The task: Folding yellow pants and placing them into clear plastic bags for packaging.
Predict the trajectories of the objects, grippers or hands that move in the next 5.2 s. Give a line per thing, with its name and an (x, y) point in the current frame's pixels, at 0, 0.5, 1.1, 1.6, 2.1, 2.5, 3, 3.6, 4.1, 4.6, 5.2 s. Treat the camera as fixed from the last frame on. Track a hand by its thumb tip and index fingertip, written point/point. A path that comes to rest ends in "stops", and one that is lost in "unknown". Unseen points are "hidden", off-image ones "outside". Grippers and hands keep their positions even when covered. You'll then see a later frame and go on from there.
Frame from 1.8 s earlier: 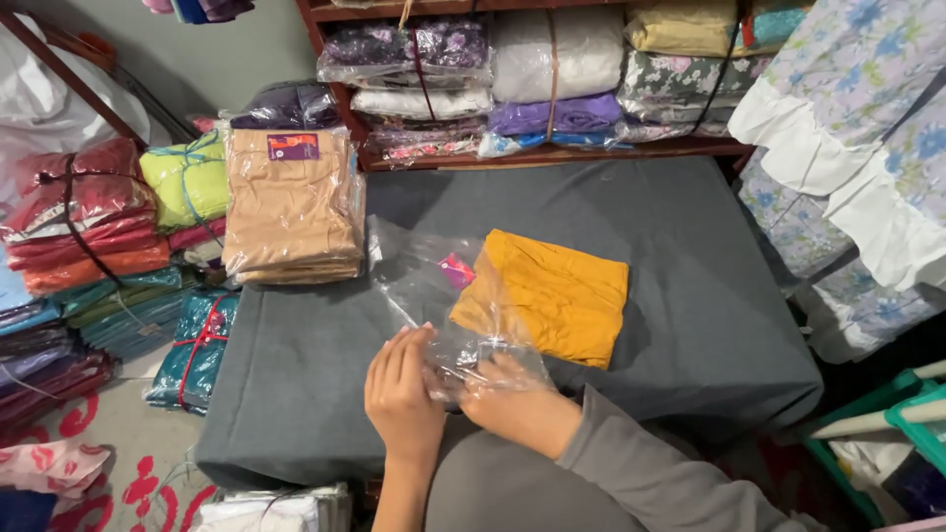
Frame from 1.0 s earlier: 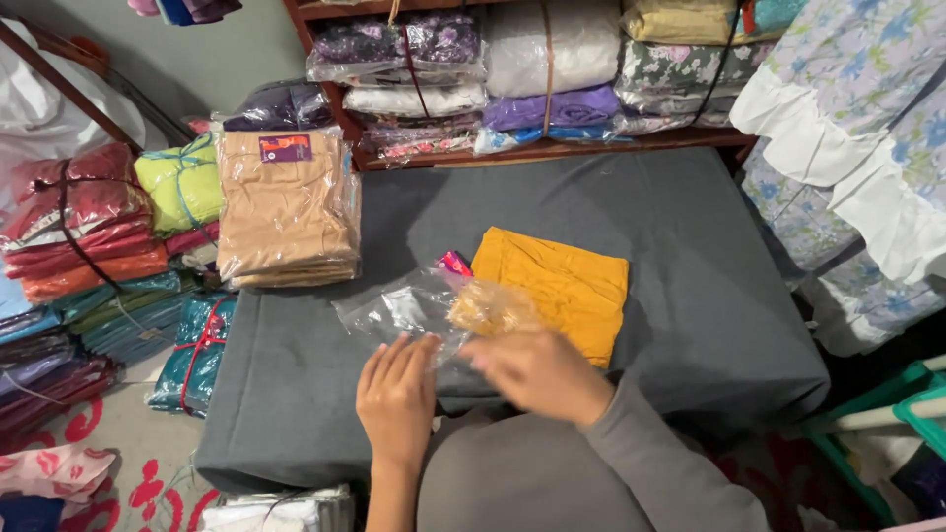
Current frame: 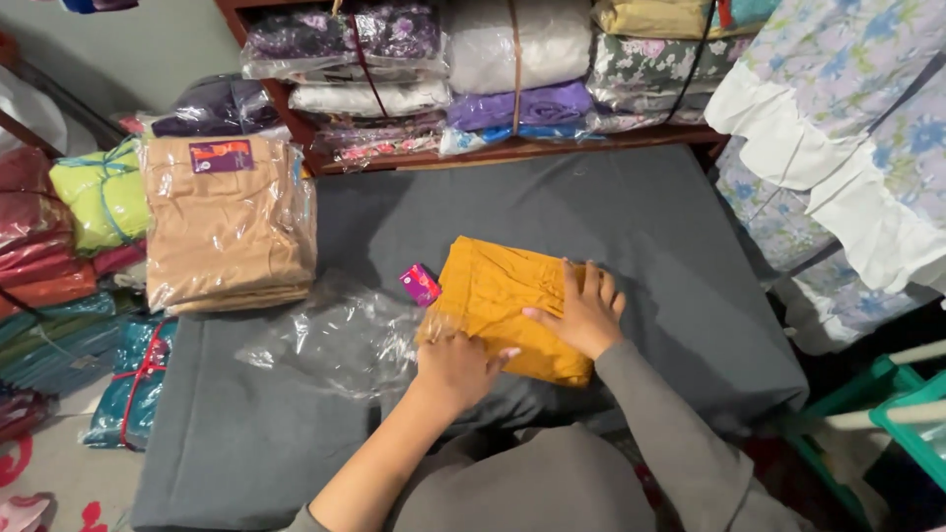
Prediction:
yellow pants: (514, 307) (514, 311) (502, 316) (490, 320) (488, 316) (536, 299) (448, 383) (497, 331) (486, 342) (457, 389) (446, 352)
clear plastic bag: (347, 340) (347, 340) (347, 340) (347, 340) (347, 340) (334, 338) (349, 327) (356, 293) (351, 301) (333, 331) (354, 238)
left hand: (507, 354)/(470, 358) (487, 386)/(505, 340) (488, 346)/(500, 334) (481, 393)/(494, 333) (485, 340)/(496, 325) (362, 359)/(345, 322) (374, 300)/(365, 286) (376, 312)/(368, 295) (379, 313)/(374, 307) (417, 315)/(411, 307) (446, 333)/(448, 339)
right hand: (526, 304)/(568, 260) (529, 297)/(543, 265) (537, 309)/(526, 283) (496, 390)/(488, 311) (501, 333)/(488, 298) (551, 310)/(556, 293) (499, 386)/(456, 345) (480, 334)/(487, 322) (478, 345)/(467, 336) (467, 377)/(441, 356) (462, 339)/(447, 334)

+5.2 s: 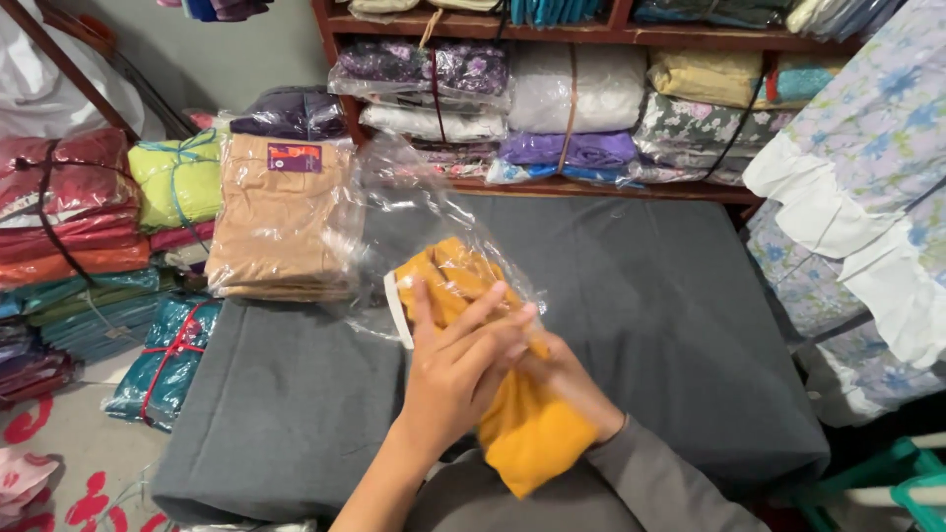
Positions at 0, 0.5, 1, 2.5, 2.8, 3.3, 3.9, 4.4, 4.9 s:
yellow pants: (495, 362) (496, 310) (514, 321) (536, 313) (511, 314) (484, 345) (480, 351) (483, 360) (489, 359)
clear plastic bag: (432, 244) (500, 286) (518, 306) (546, 312) (519, 313) (498, 343) (484, 342) (486, 349) (495, 353)
left hand: (514, 340)/(516, 346) (595, 428)/(600, 404) (515, 329)/(461, 287) (530, 344)/(538, 328) (430, 300)/(476, 291) (430, 307)/(475, 294) (436, 324)/(478, 298) (459, 339)/(495, 299) (447, 341)/(457, 314)
right hand: (513, 351)/(496, 346) (520, 348)/(512, 332) (523, 331)/(525, 315) (542, 311)/(557, 288) (522, 329)/(526, 300) (537, 325)/(521, 281) (491, 358)/(472, 331) (472, 366)/(444, 324) (475, 364)/(468, 317)

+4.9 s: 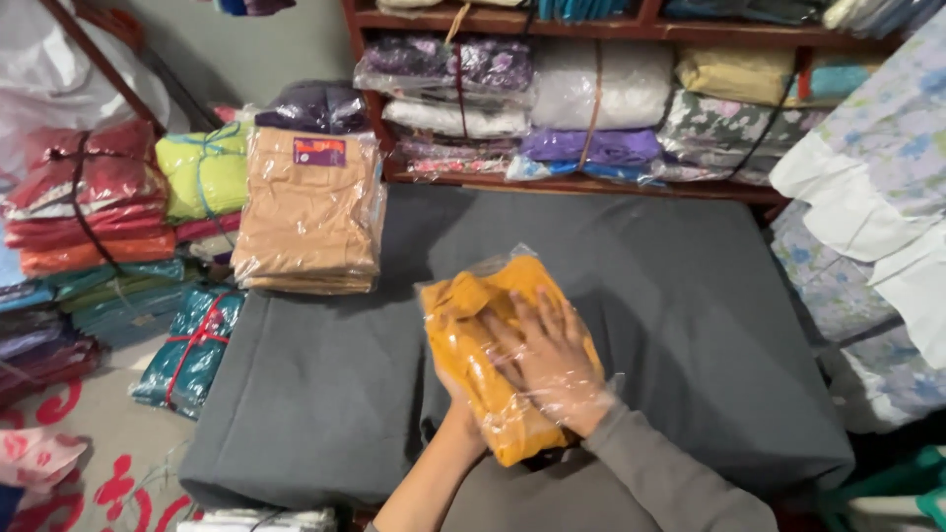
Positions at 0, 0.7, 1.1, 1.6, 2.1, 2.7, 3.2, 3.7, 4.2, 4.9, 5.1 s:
yellow pants: (507, 355) (540, 286) (539, 288) (537, 283) (536, 286) (521, 280) (522, 281) (521, 283) (528, 298) (550, 357) (573, 351)
clear plastic bag: (513, 349) (541, 282) (541, 284) (541, 280) (532, 280) (504, 271) (504, 273) (504, 275) (518, 289) (554, 355) (577, 349)
left hand: (465, 335)/(475, 308) (451, 336)/(448, 318) (536, 373)/(532, 335) (528, 370)/(534, 364) (519, 353)/(518, 348) (515, 348)/(516, 338) (515, 343)/(512, 336) (517, 353)/(519, 346) (517, 364)/(515, 357) (509, 294)/(493, 290) (516, 339)/(492, 328)
right hand: (493, 359)/(487, 312) (527, 350)/(511, 313) (547, 360)/(535, 339) (531, 336)/(536, 293) (515, 292)/(523, 263) (478, 285)/(480, 266) (468, 274)/(460, 246) (481, 312)/(469, 280) (536, 356)/(511, 321) (604, 421)/(570, 412) (654, 360)/(634, 345)

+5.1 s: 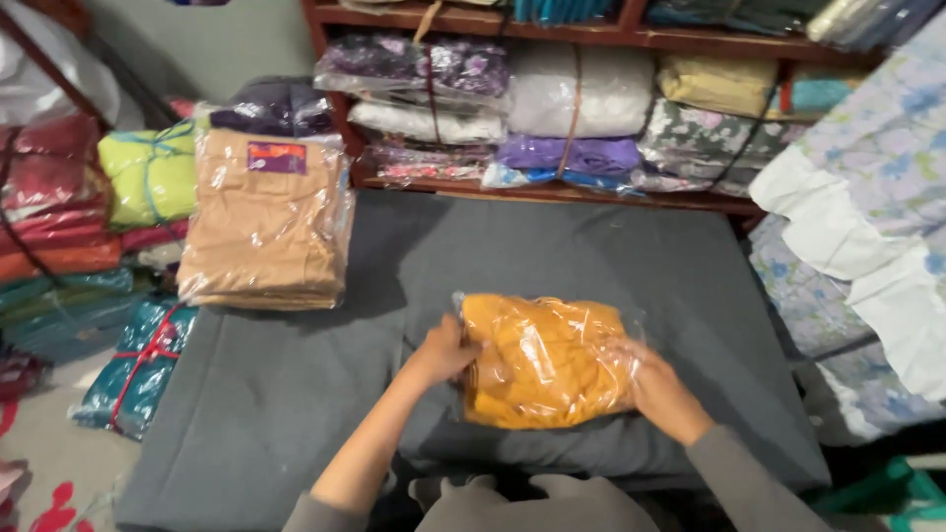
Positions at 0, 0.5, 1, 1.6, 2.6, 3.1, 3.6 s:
yellow pants: (544, 361) (535, 367) (557, 350) (616, 362) stops
clear plastic bag: (547, 361) (524, 368) (441, 377) (392, 375) outside outside outside
left hand: (485, 350)/(461, 338) (441, 345)/(437, 348) (343, 394)/(343, 389) (299, 403)/(312, 381) unknown
right hand: (624, 371)/(605, 355) (599, 342)/(606, 323) (623, 337)/(633, 319) (587, 352)/(609, 295) outside outside outside

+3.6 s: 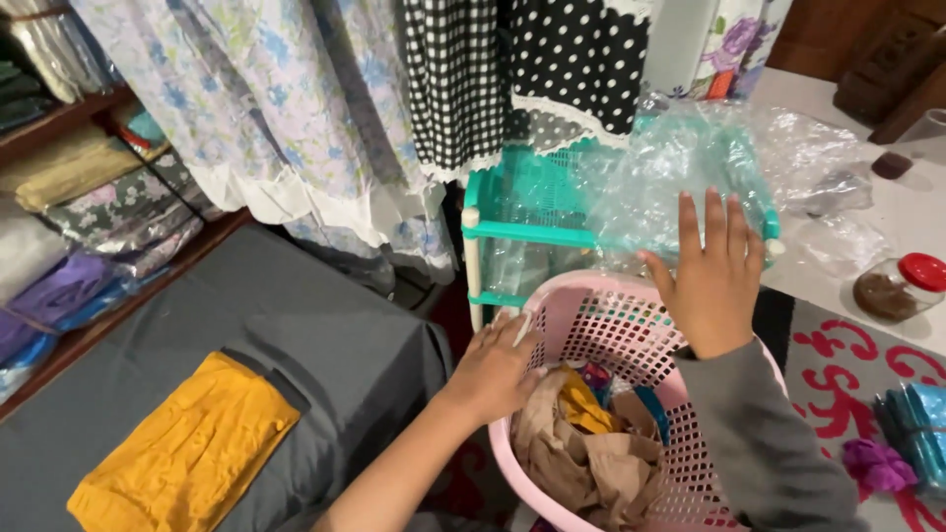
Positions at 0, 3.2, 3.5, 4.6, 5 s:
clear plastic bag: hidden (227, 498) (180, 515) outside outside
right hand: (640, 255)/(676, 202) (292, 406)/(275, 381) (254, 414)/(271, 353) (227, 449)/(202, 413) (244, 440)/(222, 403)

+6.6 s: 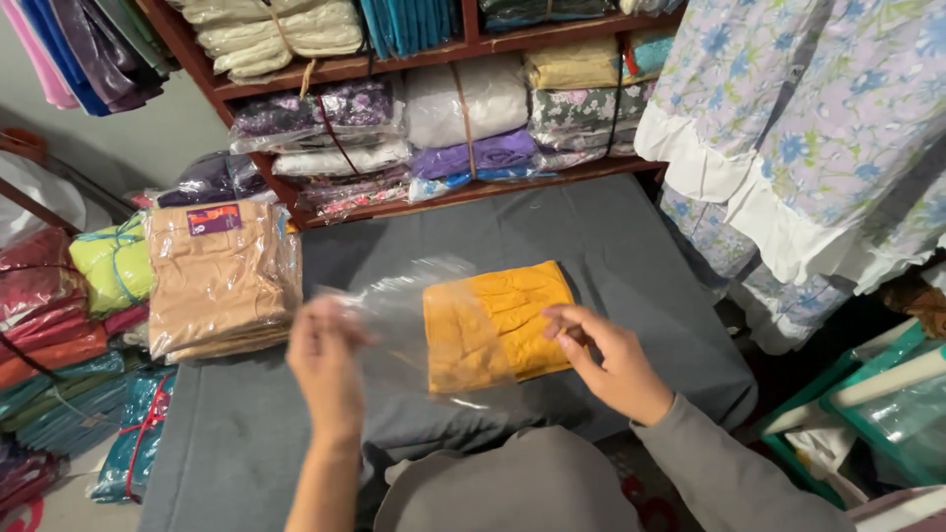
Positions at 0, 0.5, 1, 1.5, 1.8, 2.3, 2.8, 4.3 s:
yellow pants: (498, 325) (498, 325) (502, 326) (484, 349) (479, 350) (467, 348) (509, 322) (532, 352)
clear plastic bag: (411, 328) (295, 249) (305, 415) (305, 415) (305, 415) (305, 415) (311, 426) (394, 305)
left hand: (331, 314)/(340, 311) (312, 371)/(309, 355) (462, 406)/(480, 419) (448, 365)/(466, 365) (449, 368)/(464, 368) (454, 357)/(461, 349) (360, 441)/(353, 398) (451, 339)/(444, 338)
right hand: (562, 343)/(545, 314) (562, 373)/(543, 325) (560, 347)/(540, 314) (498, 326)/(504, 311) (491, 334)/(506, 297) (486, 371)/(481, 325) (526, 304)/(519, 305) (546, 343)/(549, 313)

